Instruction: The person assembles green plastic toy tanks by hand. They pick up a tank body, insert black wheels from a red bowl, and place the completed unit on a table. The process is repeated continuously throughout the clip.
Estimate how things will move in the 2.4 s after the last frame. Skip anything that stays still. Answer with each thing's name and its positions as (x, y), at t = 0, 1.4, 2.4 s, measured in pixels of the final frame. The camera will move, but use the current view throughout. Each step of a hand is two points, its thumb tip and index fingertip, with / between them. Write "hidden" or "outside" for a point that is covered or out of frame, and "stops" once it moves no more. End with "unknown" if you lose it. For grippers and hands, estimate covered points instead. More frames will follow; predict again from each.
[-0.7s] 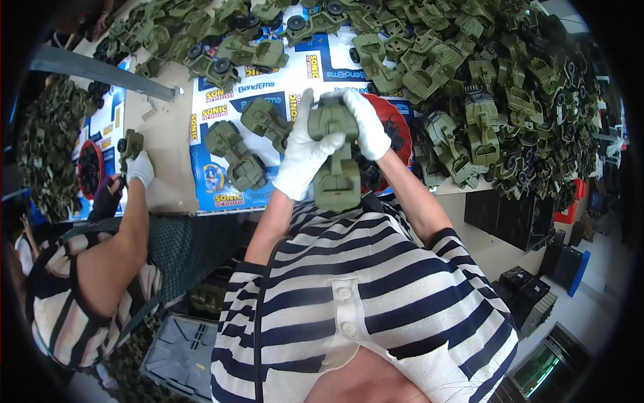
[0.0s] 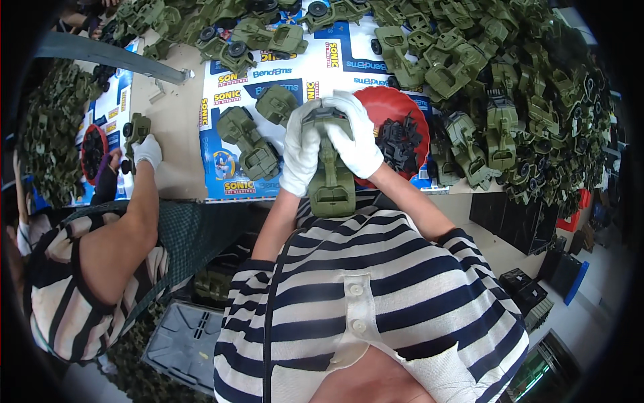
green plastic toy vehicle: (330, 161) (272, 149) hidden
green plastic toy vehicle: (399, 56) (400, 58) (317, 154)
left hand: (319, 132)/(319, 108) (226, 126)/(217, 116) (294, 140)/(316, 131)
right hand: (335, 124)/(332, 105) (392, 54)/(404, 51) (399, 112)/(411, 113)

